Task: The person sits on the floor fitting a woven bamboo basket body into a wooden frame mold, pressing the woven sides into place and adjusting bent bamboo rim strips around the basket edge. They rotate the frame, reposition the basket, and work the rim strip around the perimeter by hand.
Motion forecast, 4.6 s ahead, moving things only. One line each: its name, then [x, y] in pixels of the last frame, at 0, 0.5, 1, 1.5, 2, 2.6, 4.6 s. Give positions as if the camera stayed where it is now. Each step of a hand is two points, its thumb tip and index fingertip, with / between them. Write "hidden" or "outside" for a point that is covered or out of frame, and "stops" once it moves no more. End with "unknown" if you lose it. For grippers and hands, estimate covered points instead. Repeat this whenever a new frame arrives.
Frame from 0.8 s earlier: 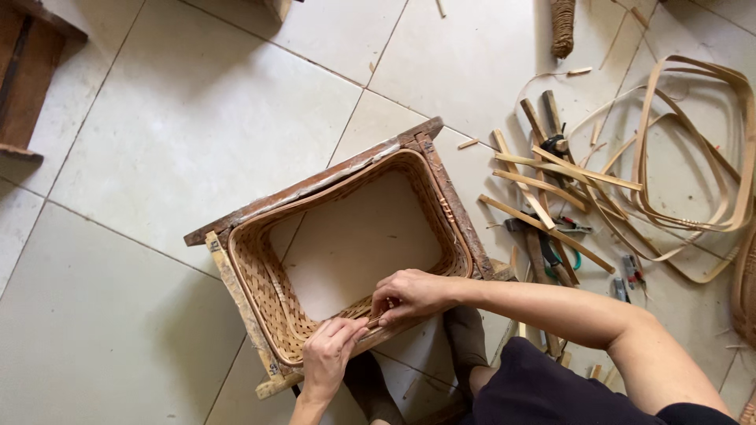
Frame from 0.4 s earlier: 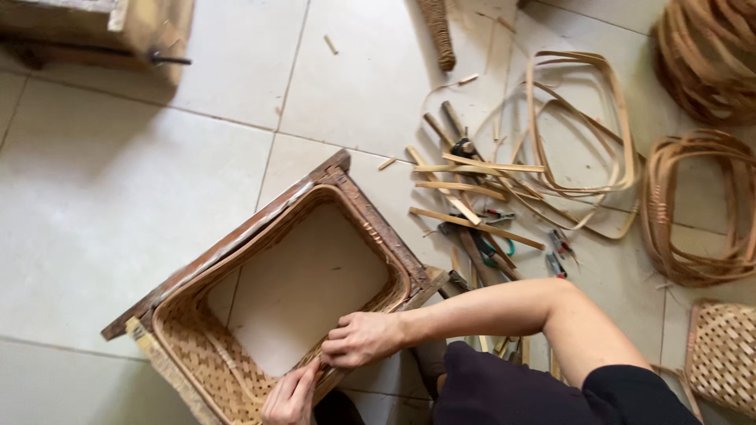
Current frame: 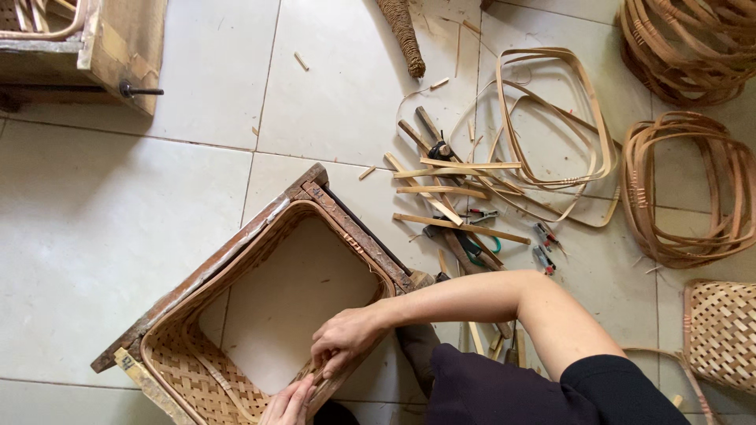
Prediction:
left hand: [311, 387]/[307, 375] [308, 384]/[305, 369] [326, 396]/[310, 375] [338, 393]/[324, 372] [335, 373]/[322, 356] [329, 358]/[323, 352] [291, 383]/[279, 357]
right hand: [330, 378]/[321, 366] [333, 368]/[319, 364] [336, 372]/[322, 368] [405, 400]/[362, 389] outside [351, 342]/[340, 338] [532, 185]/[529, 181]

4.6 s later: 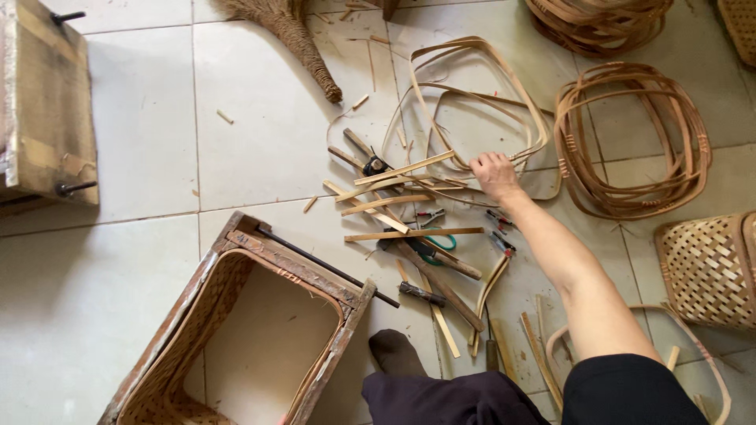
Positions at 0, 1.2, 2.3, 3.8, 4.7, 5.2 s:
bent bamboo rim hoop: [478, 106] [215, 272] [217, 324] [233, 318] [235, 335] [233, 343]
left hand: [286, 409]/[268, 387] [147, 414]/[120, 395] [249, 381]/[246, 380] outside/[276, 423] outside outside
right hand: [474, 165]/[471, 161] [341, 304]/[301, 320] [314, 275]/[298, 288] [324, 345]/[304, 358] [283, 223]/[277, 215] [364, 267]/[327, 271]

